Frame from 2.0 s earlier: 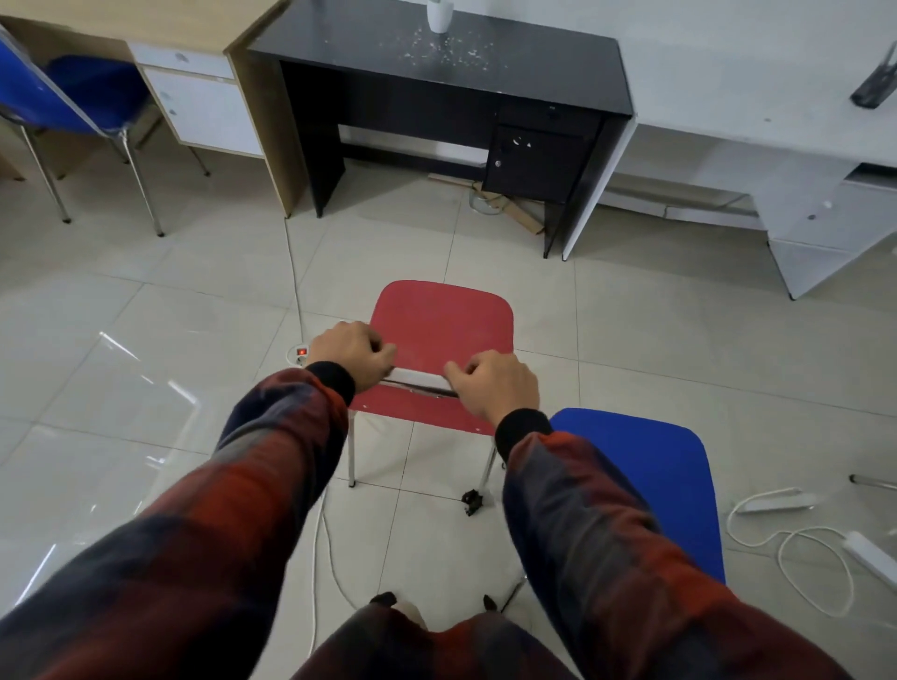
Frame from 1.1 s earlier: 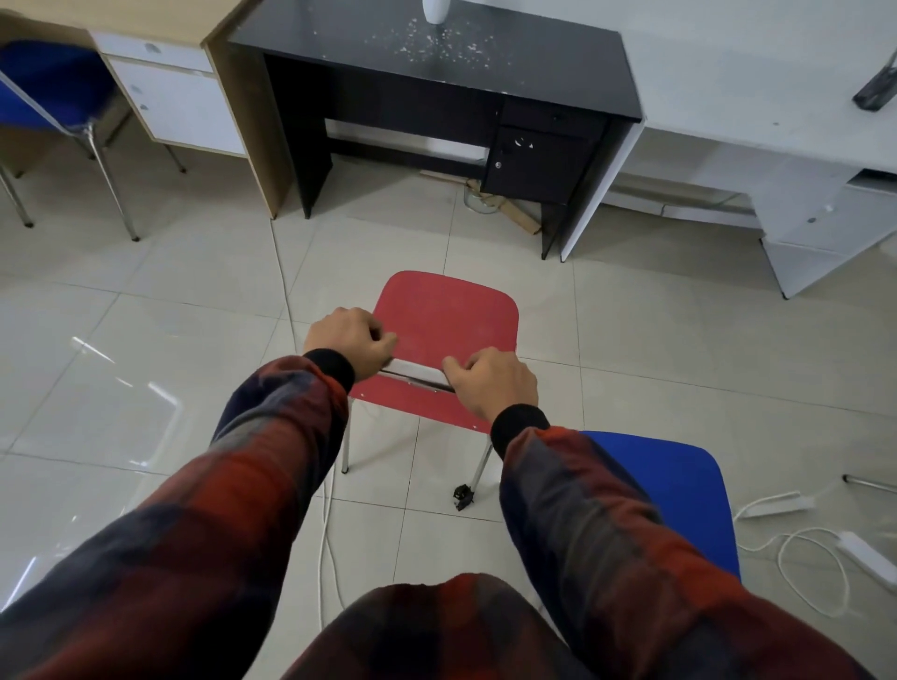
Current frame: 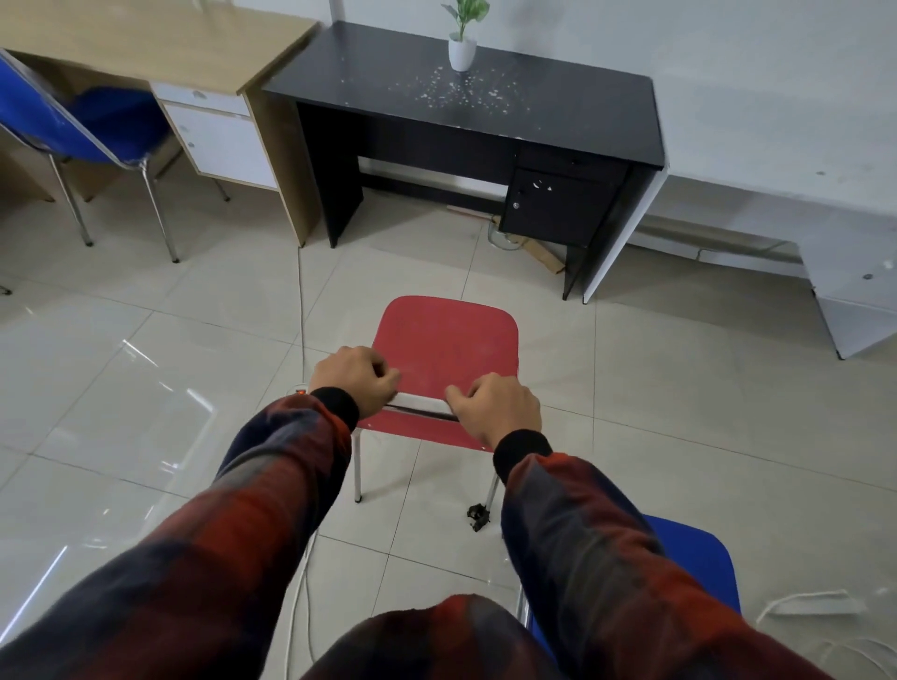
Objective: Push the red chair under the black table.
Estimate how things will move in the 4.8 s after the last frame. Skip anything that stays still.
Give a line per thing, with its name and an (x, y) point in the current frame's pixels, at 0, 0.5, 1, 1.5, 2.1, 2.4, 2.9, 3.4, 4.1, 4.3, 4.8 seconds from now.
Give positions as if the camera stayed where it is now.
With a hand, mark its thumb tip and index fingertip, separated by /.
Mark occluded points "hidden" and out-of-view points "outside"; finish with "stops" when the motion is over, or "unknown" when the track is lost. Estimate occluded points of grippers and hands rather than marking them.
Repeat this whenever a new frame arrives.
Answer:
red chair with metal frame: (436, 379) (454, 369) (451, 340) (435, 323) (452, 351) (444, 345) (449, 312) (428, 292) (399, 247) (410, 237) (378, 228)
left hand: (392, 373)/(377, 392) (420, 362)/(402, 383) (400, 324)/(389, 346) (379, 294)/(367, 316) (419, 344)/(404, 369) (391, 337)/(381, 359) (417, 301)/(406, 327) (374, 281)/(368, 302) (360, 234)/(349, 251) (387, 223)/(374, 243) (337, 216)/(327, 231)
right hand: (450, 383)/(474, 416) (477, 369)/(499, 398) (463, 331)/(485, 358) (441, 306)/(463, 339) (475, 348)/(492, 374) (449, 341)/(472, 373) (475, 306)/(493, 333) (434, 286)/(455, 312) (412, 244)/(429, 272) (439, 233)/(452, 257) (383, 226)/(400, 255)

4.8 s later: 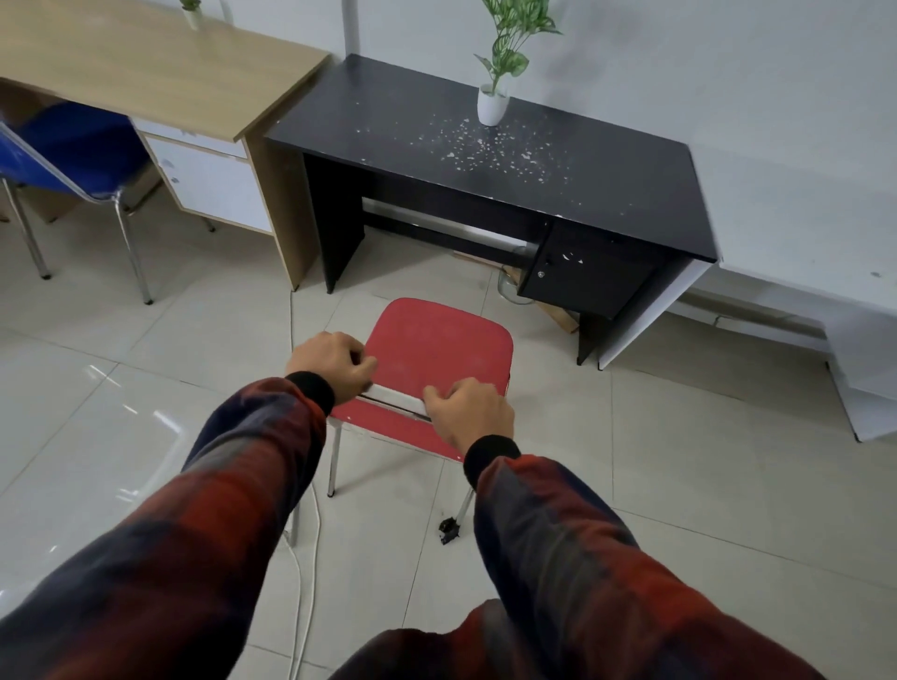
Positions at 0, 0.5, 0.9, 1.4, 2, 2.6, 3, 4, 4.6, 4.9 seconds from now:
red chair with metal frame: (421, 380) (463, 350) (480, 332) (497, 320) (473, 285) (447, 269) (433, 261) (407, 237) (417, 215) (411, 208)
left hand: (368, 361)/(354, 381) (433, 341)/(421, 359) (437, 319)/(428, 338) (461, 313)/(450, 332) (422, 273)/(414, 290) (408, 257)/(397, 273) (402, 251)/(387, 262) (376, 223)/(361, 234) (394, 199)/(380, 212) (372, 195)/(358, 204)
right hand: (429, 384)/(448, 416) (493, 352)/(507, 377) (492, 331)/(508, 354) (517, 316)/(529, 342) (479, 280)/(494, 306) (458, 269)/(473, 295) (453, 265)/(464, 292) (423, 241)/(434, 270) (443, 216)/(452, 242) (418, 209)/(430, 236)

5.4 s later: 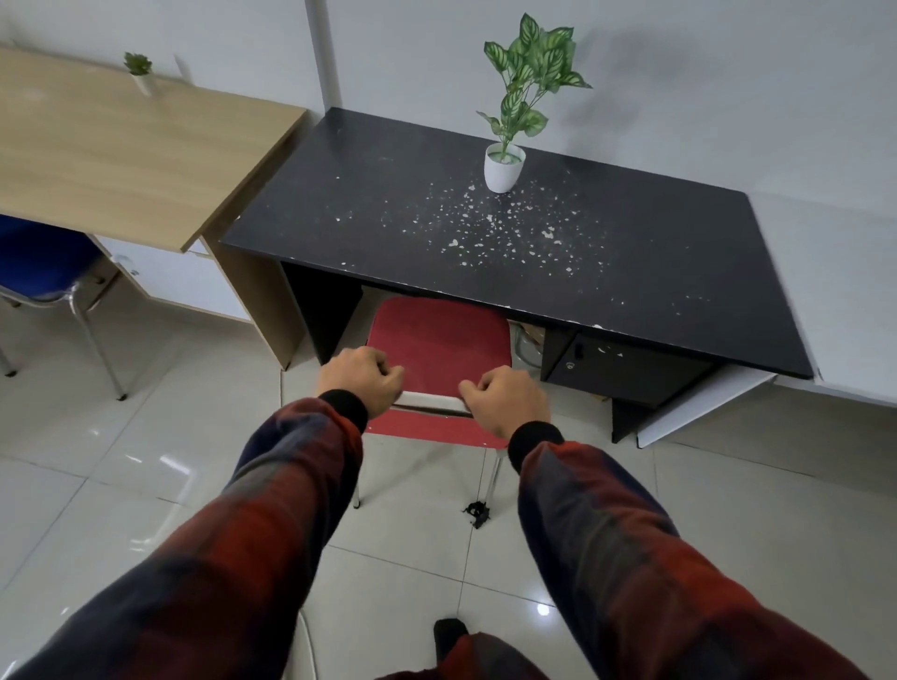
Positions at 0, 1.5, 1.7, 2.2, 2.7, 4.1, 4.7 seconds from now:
red chair with metal frame: (433, 379) (429, 340) (416, 338) (422, 339) (414, 351) stops
left hand: (396, 368)/(380, 389) (393, 288)/(375, 301) (376, 281)/(359, 295) (371, 280)/(357, 292) (363, 306)/(349, 295) outside outside
right hand: (466, 381)/(481, 411) (455, 300)/(465, 326) (435, 298)/(445, 324) (441, 290)/(458, 306) (403, 392)/(449, 340) outside outside

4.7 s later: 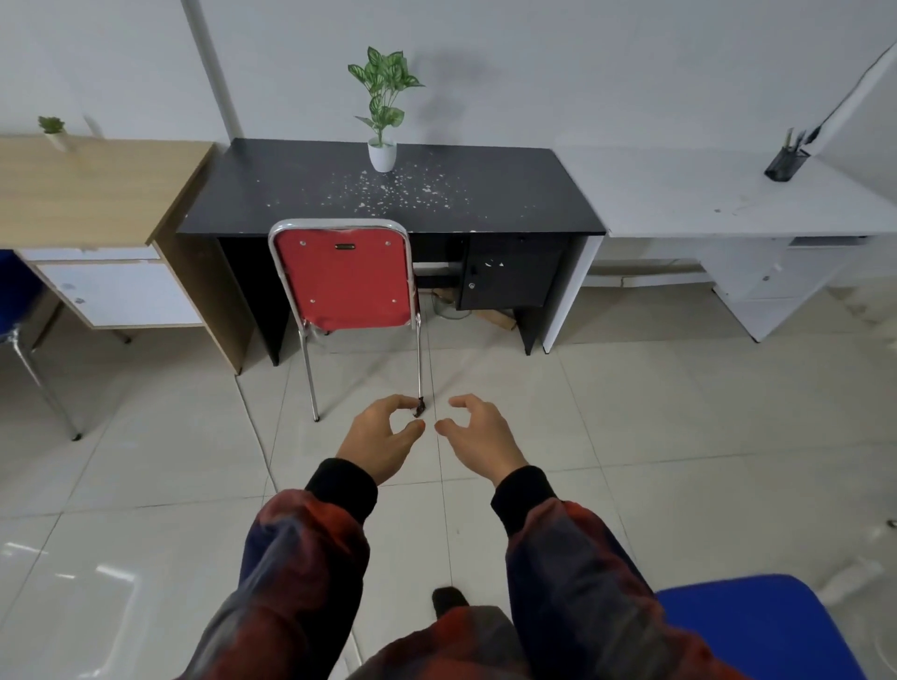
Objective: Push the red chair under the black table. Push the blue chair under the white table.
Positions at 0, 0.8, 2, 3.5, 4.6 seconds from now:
blue chair with metal frame: (764, 638) (764, 638) (764, 638) outside outside
left hand: (418, 418)/(419, 400) (475, 550)/(474, 520) outside outside outside
right hand: (438, 421)/(448, 401) (510, 548)/(517, 514) outside outside outside

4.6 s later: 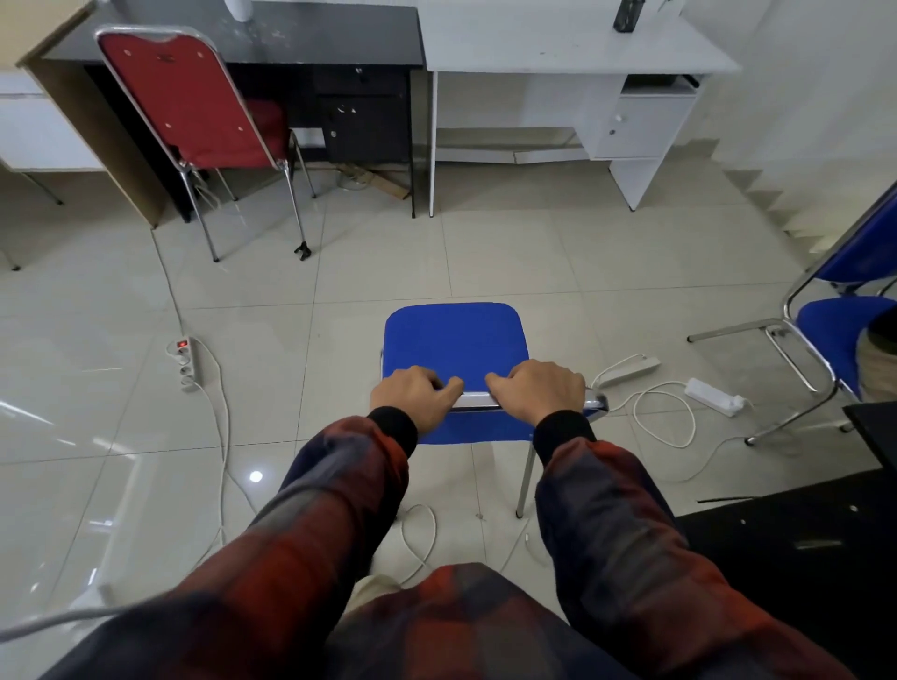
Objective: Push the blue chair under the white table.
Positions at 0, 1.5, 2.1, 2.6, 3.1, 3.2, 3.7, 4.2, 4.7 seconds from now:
blue chair with metal frame: (462, 381) (399, 299) (398, 286) (411, 255) (429, 239) (435, 239) (460, 235) (444, 208) (421, 184)
left hand: (454, 376)/(438, 402) (377, 286)/(363, 303) (376, 275)/(362, 291) (386, 247)/(375, 260) (400, 232)/(391, 245) (409, 231)/(400, 243) (443, 224)/(428, 243) (422, 197)/(410, 214) (401, 169)/(390, 185)
right hand: (496, 373)/(520, 400) (426, 299)/(434, 327) (427, 285)/(442, 312) (438, 254)/(450, 276) (449, 236)/(464, 257) (456, 235)/(473, 255) (484, 226)/(500, 248) (466, 207)/(478, 222) (448, 178)/(455, 208)

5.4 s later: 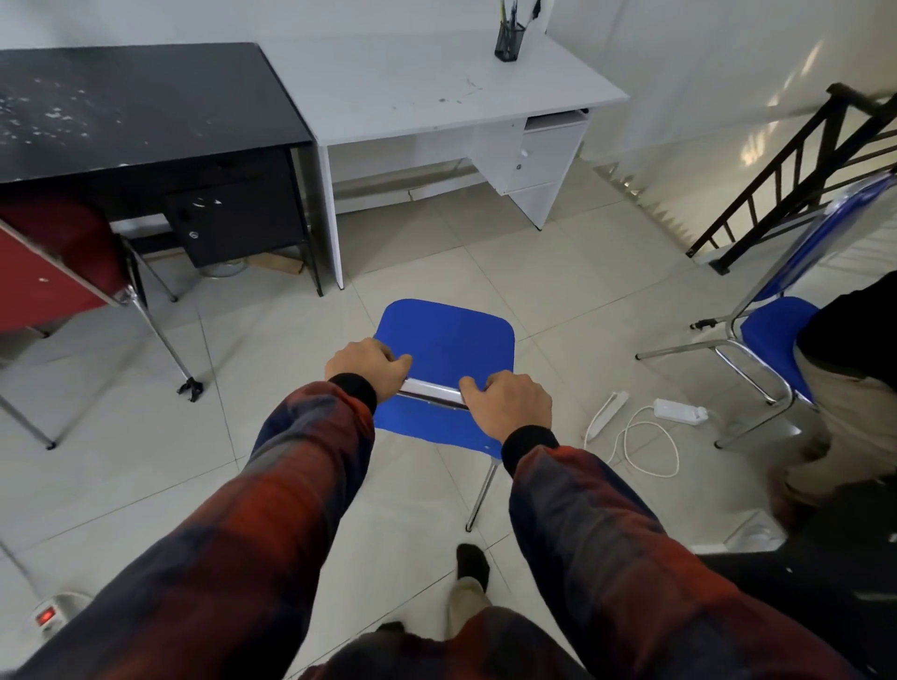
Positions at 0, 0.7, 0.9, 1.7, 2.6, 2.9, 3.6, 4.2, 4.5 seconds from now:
blue chair with metal frame: (439, 379) (457, 325) (464, 312) (513, 281) (480, 234) (465, 223) (459, 206) (485, 184) (492, 168)
left hand: (402, 357)/(390, 379) (424, 308)/(412, 331) (426, 297)/(416, 318) (483, 274)/(477, 296) (454, 224)/(447, 242) (441, 211)/(431, 228) (434, 194)/(425, 211) (462, 176)/(453, 192) (464, 162)/(458, 177)
right hand: (469, 376)/(492, 407) (486, 324)/(506, 349) (485, 311)/(505, 336) (540, 273)/(565, 292) (506, 234)/(522, 253) (490, 226)/(505, 247) (481, 208)/(496, 227) (504, 182)/(518, 201) (508, 168)/(525, 181)

